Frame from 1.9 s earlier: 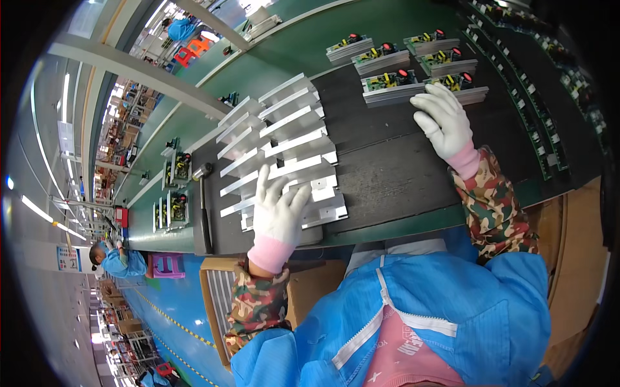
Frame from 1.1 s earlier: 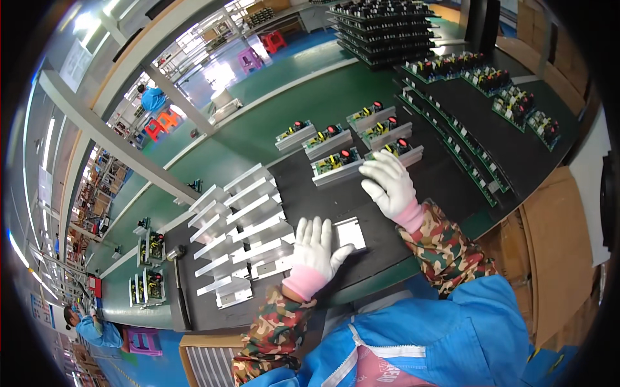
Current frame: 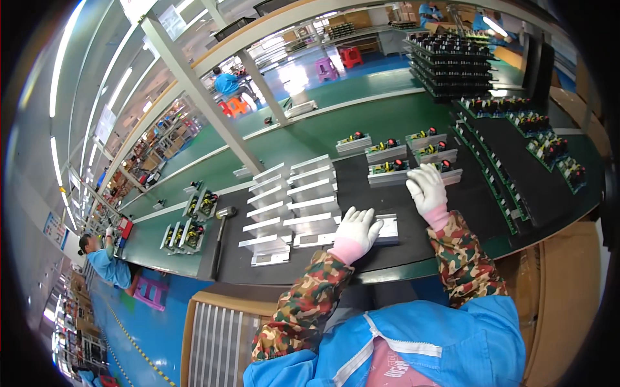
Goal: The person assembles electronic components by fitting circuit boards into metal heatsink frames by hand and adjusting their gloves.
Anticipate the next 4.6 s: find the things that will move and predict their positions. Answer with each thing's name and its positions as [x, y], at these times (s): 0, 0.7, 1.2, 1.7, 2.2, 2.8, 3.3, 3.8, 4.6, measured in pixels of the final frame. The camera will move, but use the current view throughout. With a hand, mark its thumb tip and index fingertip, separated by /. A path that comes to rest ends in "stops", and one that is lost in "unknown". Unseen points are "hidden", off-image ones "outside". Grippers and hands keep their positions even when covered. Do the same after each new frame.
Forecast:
aluminium heatsink frame: [373, 230] [372, 230] [377, 231] [376, 233] [376, 234] [379, 235] [379, 242] stops
green circuit board: [542, 150] [542, 150] [542, 150] [542, 150] [545, 154] [505, 157] [419, 247] [413, 248] [405, 248]
white glove with pink cuff: [429, 193] [427, 195] [424, 199] [446, 213] [561, 162] [536, 170] [453, 252] [447, 257] [439, 254]
left hand: [379, 224]/[371, 211] [377, 227]/[369, 213] [378, 230]/[370, 215] [372, 235]/[368, 219] [375, 235]/[370, 219] [378, 238]/[374, 221] stops
right hand: [410, 184]/[410, 175] [406, 183]/[409, 173] [402, 190]/[403, 180] [418, 211]/[419, 182] [550, 151]/[556, 155] [513, 154]/[524, 157] [427, 242]/[442, 242] [421, 247]/[436, 246] [412, 247]/[426, 242]

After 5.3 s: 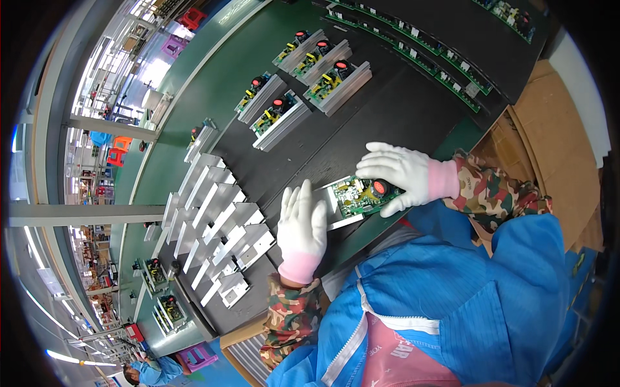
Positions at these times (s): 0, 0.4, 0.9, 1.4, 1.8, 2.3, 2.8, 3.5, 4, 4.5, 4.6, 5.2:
aluminium heatsink frame: [329, 207] [325, 209] [336, 208] [335, 210] [334, 210] [337, 209] [345, 204] [374, 126] [368, 107] [365, 112] [362, 111] [331, 81]
green circuit board: [362, 194] [361, 193] [334, 203] [332, 205] [332, 205] [333, 205] [342, 199] [369, 121] [363, 102] [360, 106] [358, 107] [327, 75]
aluminium heatsink frame: [251, 246] [251, 246] [251, 246] [251, 246] [251, 246] [251, 246] [251, 246] [251, 246] [251, 245] [297, 228] [295, 218] [299, 220]
white glove with pink cuff: [407, 176] [401, 180] [378, 187] [375, 192] [373, 194] [401, 189] [402, 202] [416, 105] [409, 88] [408, 98] [403, 102] [362, 67]
left hand: [318, 207]/[304, 185] [266, 214]/[284, 182] [277, 213]/[292, 177] [317, 226]/[308, 211] [315, 225]/[304, 209] [326, 230]/[311, 211] [337, 226]/[330, 211] [285, 239]/[250, 219] [255, 242]/[237, 225] [317, 211]/[294, 188] [315, 214]/[286, 194] [316, 218]/[292, 200]
right hand: [383, 217]/[360, 174] [370, 205]/[352, 155] [352, 194]/[337, 147] [348, 203]/[331, 170] [353, 212]/[331, 173] [365, 229]/[357, 182] [363, 229]/[371, 208] [405, 115]/[382, 106] [398, 106]/[365, 85] [395, 111]/[366, 85] [386, 116]/[359, 90] [346, 89]/[325, 60]

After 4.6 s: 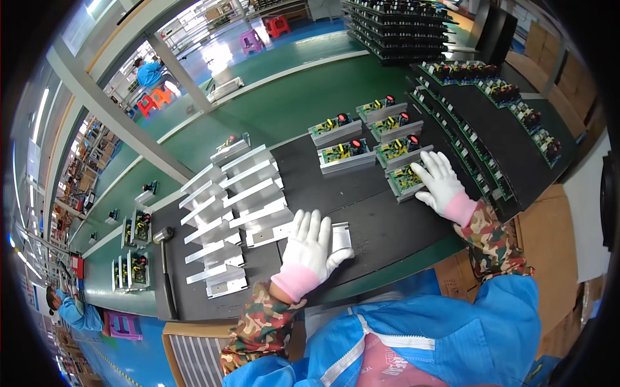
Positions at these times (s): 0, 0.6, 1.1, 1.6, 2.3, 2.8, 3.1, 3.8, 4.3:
aluminium heatsink frame: [409, 182] [393, 148] [406, 147] stops
green circuit board: [408, 177] [393, 141] [402, 139] stops
aluminium heatsink frame: [325, 243] [327, 246] [343, 249] [342, 248] [346, 253] stops
green circuit board: [544, 147] [544, 147] [544, 147] [544, 147] [406, 241] [385, 251] stops
white glove with pink cuff: [443, 187] [421, 147] [542, 132] [555, 152] [445, 243] [423, 257] [423, 256] [423, 253] [424, 243]
left hand: [344, 246]/[326, 219] [343, 251]/[326, 227] [350, 251]/[337, 232] stops
right hand: [424, 193]/[415, 164] [401, 159]/[397, 129] [532, 132]/[534, 128] [545, 149]/[549, 152] [412, 238]/[427, 235] [389, 252]/[407, 248] [389, 253]/[407, 247] [388, 252]/[404, 247] [386, 261]/[394, 229]

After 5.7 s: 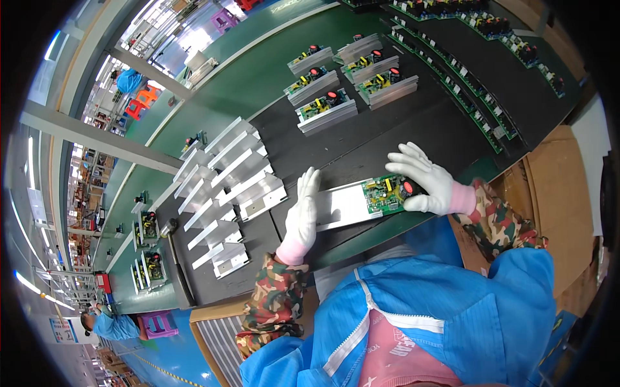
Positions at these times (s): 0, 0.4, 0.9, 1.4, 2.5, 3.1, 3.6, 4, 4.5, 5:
aluminium heatsink frame: [346, 205] [357, 208] [360, 209] [362, 208] [398, 134] [414, 112] stops
green circuit board: [389, 193] [355, 203] [359, 203] [361, 201] [396, 127] [407, 104] stops
white glove with pink cuff: [429, 182] [393, 195] [393, 193] [422, 211] [442, 132] [353, 207] [341, 224] [326, 238] [306, 251] [308, 255]
left hand: [318, 202]/[320, 176] [304, 199]/[322, 172] [315, 198]/[325, 171] [345, 231]/[336, 209] [348, 212]/[330, 180] [315, 168]/[313, 141] [284, 185]/[287, 163] [275, 194]/[282, 183] [251, 214]/[262, 203] [253, 215]/[266, 205]
right hand: [399, 211]/[388, 176] [376, 197]/[357, 168] [369, 208]/[361, 158] [381, 230]/[390, 206] [424, 146]/[408, 120] [346, 164]/[305, 172] [298, 189]/[263, 202] [294, 222]/[261, 225] [543, 317]/[539, 325] [545, 297]/[543, 306]

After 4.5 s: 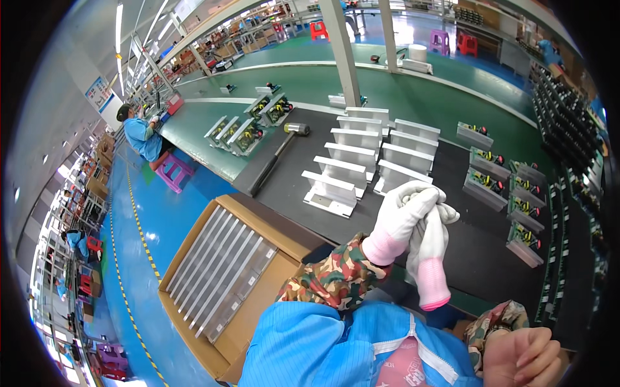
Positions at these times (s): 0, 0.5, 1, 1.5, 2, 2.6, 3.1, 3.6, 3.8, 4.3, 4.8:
white glove with pink cuff: [430, 253] [427, 257] [426, 259] [426, 259] [426, 259] [425, 260] [424, 258] [415, 256] stops
right hand: outside outside outside outside outside outside outside [497, 239]/[494, 225] [487, 244]/[490, 230] [480, 245]/[485, 233] [481, 244]/[480, 240]

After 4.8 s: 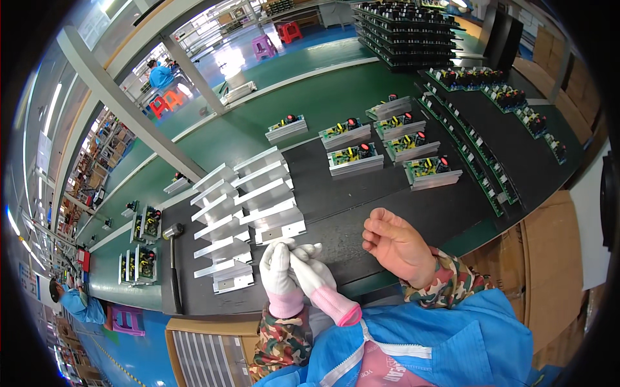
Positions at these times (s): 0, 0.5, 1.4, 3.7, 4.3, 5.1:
white glove with pink cuff: [320, 283] [331, 280] [334, 283] hidden [335, 284] [322, 270]
left hand: [279, 245]/[289, 243] [298, 241]/[308, 237] [299, 241]/[312, 237] unknown
right hand: [375, 224]/[373, 221] [466, 359]/[462, 356] [493, 356]/[498, 347] [487, 362]/[485, 353] [483, 366]/[482, 357] [359, 302]/[348, 250]

